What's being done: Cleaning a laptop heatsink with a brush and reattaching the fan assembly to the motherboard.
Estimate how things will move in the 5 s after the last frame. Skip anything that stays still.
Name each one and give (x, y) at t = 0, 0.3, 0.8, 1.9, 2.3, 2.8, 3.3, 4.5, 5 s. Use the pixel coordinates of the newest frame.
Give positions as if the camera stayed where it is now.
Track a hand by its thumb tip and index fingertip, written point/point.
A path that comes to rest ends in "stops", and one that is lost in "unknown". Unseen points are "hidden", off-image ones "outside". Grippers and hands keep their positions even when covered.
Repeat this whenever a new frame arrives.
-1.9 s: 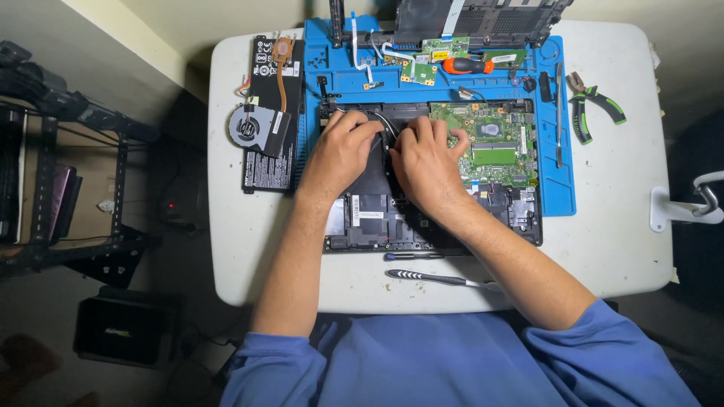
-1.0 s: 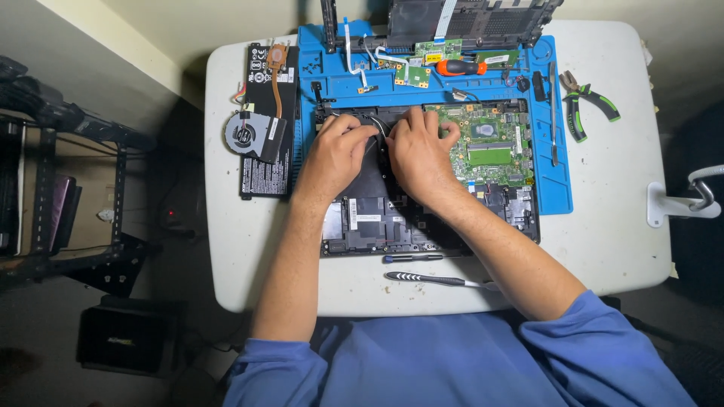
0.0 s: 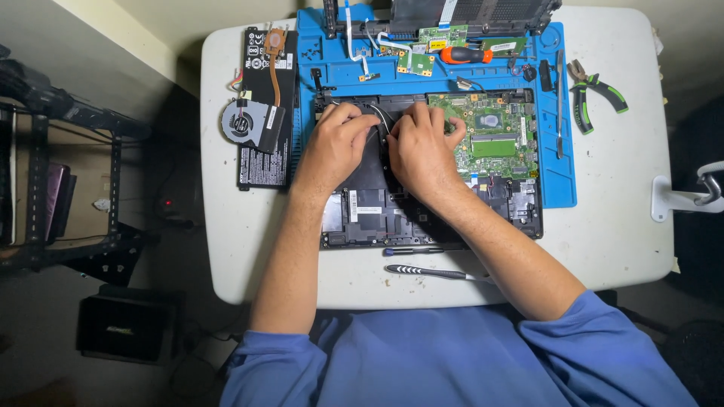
thin black and white antenna wires: (382, 119) (380, 120) (382, 125) (389, 131) (391, 133) (387, 144) (385, 147) stops
left hand: (365, 124)/(376, 123) (365, 125)/(376, 124) (366, 125)/(378, 123) (367, 144)/(385, 151) (365, 147)/(388, 149) (366, 144)/(380, 154) (374, 144)/(379, 150) (366, 146)/(388, 149) (369, 144)/(384, 153)
right hand: (391, 143)/(402, 141) (393, 144)/(402, 142) (393, 159)/(402, 157) (410, 150)/(411, 138) (406, 150)/(407, 133) (397, 156)/(392, 147) (394, 165)/(394, 151) (426, 200)/(431, 189) (397, 191)/(392, 182)

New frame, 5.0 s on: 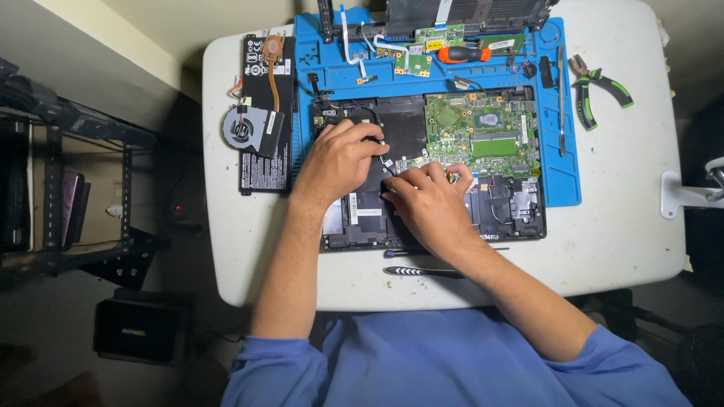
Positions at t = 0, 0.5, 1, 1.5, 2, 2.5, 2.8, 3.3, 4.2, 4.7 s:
cooling fan with copper heatsink: (258, 120) (258, 120) (253, 120) (261, 123) (274, 110) (282, 99) (254, 95) (346, 184) (458, 195) (488, 185)
thin black and white antenna wires: (381, 153) (381, 152) (378, 132) stops
left hand: (366, 147)/(381, 156) (366, 147)/(388, 145) (263, 129)/(227, 113) (287, 135)/(240, 117) (289, 120)/(274, 113) (280, 115)/(268, 115) (259, 112)/(249, 118) (317, 154)/(342, 176) (441, 204)/(444, 192) (435, 212)/(437, 220)
right hand: (395, 194)/(390, 185) (434, 204)/(434, 199) (551, 193)/(563, 227) (569, 184)/(565, 221) (570, 185)/(567, 223) (568, 184)/(565, 222) (567, 184)/(562, 222) (459, 216)/(469, 173) (464, 214)/(472, 189) (497, 196)/(504, 169)

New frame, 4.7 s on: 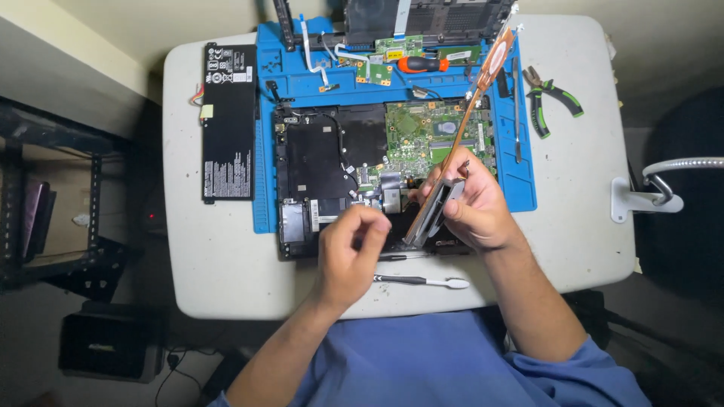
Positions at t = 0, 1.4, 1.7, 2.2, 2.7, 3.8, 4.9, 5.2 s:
cooling fan with copper heatsink: (439, 192) (454, 185) (462, 188) (445, 206) (451, 195) (448, 187) (447, 175) (428, 192)
black and white toothbrush: (416, 280) (385, 236) (373, 252) (383, 252) (376, 251) (354, 251) (351, 250) (359, 248)
left hand: (384, 220)/(388, 227) (372, 247)/(392, 230) (355, 266)/(373, 250) (365, 266)/(383, 249) (354, 269)/(373, 250) (338, 272)/(347, 249) (328, 272)/(348, 248) (332, 271)/(345, 249)
right hand: (442, 203)/(451, 177) (445, 196)/(450, 178) (457, 196)/(466, 179) (433, 224)/(438, 204) (448, 206)/(458, 187) (449, 197)/(459, 180) (451, 179)/(463, 162) (428, 201)/(441, 181)

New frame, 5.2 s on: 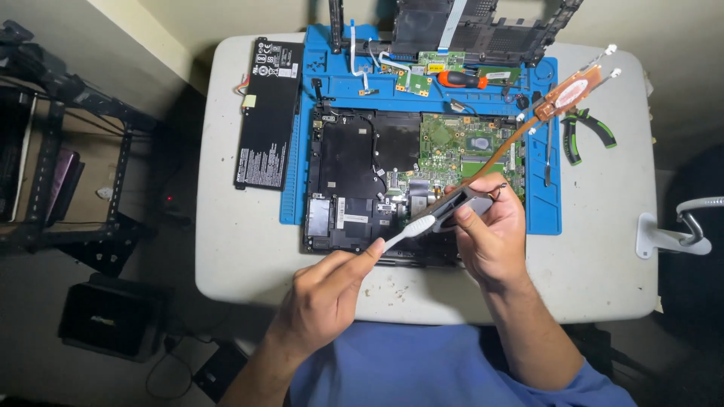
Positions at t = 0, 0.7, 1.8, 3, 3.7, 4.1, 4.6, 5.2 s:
cooling fan with copper heatsink: (462, 200) (455, 203) (436, 223) (464, 209) (485, 204) (474, 202) (449, 203) (482, 199)
black and white toothbrush: (382, 249) (392, 240) (387, 214) (409, 227) (395, 230) (364, 219) (392, 239) (283, 210)
left hand: (360, 264)/(378, 243) (361, 259)/(387, 240) (407, 234)/(413, 237) (382, 250)/(398, 229) (371, 252)/(386, 229) (344, 239)/(356, 220) (349, 250)/(388, 244) (292, 225)/(282, 193)
right hand: (460, 209)/(475, 190) (455, 211)/(466, 193) (440, 230)/(448, 209) (462, 210)/(463, 207) (487, 201)/(490, 187) (480, 194)/(480, 185) (455, 195)/(460, 188) (493, 188)/(496, 186)

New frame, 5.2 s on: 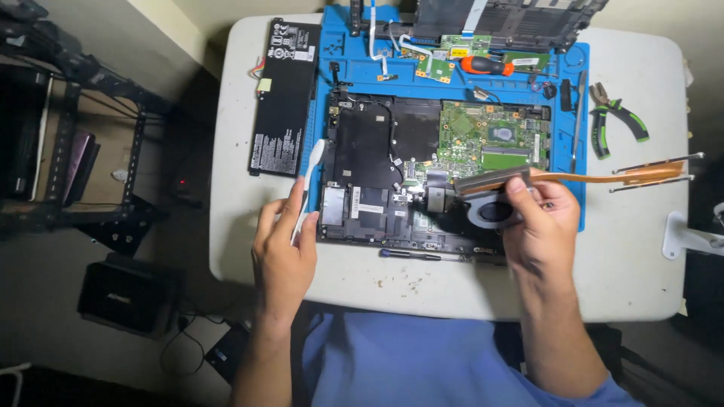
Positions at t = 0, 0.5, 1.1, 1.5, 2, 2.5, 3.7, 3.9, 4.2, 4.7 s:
cooling fan with copper heatsink: (505, 192) (486, 206) (444, 206) (439, 203) (448, 184) (443, 163) (427, 124) stops
black and white toothbrush: (304, 198) (304, 205) (310, 165) stops
left hand: (309, 213)/(301, 180) (306, 215)/(300, 197) (456, 257)/(433, 214) (449, 237)/(438, 199) (469, 221)/(462, 148) (434, 133)/(443, 130) (429, 97)/(435, 93) stops
right hand: (517, 181)/(520, 179) (498, 191)/(501, 196) (450, 192)/(452, 194) (444, 185)/(440, 182) (457, 188)/(457, 170) (481, 183)/(491, 164) (583, 218)/(563, 246) (585, 220)/(563, 247) stops

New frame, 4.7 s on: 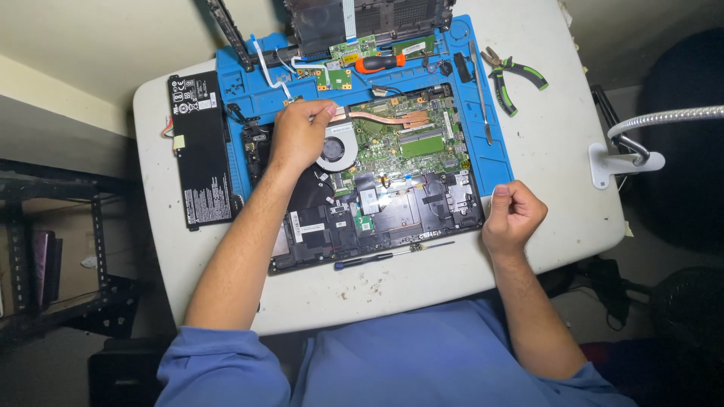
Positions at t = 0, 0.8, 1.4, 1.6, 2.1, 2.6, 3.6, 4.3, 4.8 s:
cooling fan with copper heatsink: (342, 132) (342, 134) (343, 134) (343, 134) (344, 133) (343, 133) (344, 131) (374, 118) (376, 120)
blue-handled precision screwdriver: (393, 254) (393, 254) (393, 254) (393, 254) (393, 254) (393, 254) (316, 224) (370, 84) (374, 87)
left hand: (331, 106)/(335, 104) (334, 118)/(333, 110) (338, 130)/(340, 111) (336, 127)/(339, 112) (334, 127)/(339, 117) (346, 180)/(345, 174) (291, 222)/(298, 220) (364, 74)/(361, 77) (371, 75)/(373, 76)
right hand: (504, 180)/(499, 213) (498, 181)/(496, 215) (473, 167)/(475, 181) (443, 142)/(434, 128) (416, 143)/(409, 126) (423, 135)/(413, 129) (419, 141)/(409, 120) (412, 138)/(404, 122) (412, 140)/(398, 115)

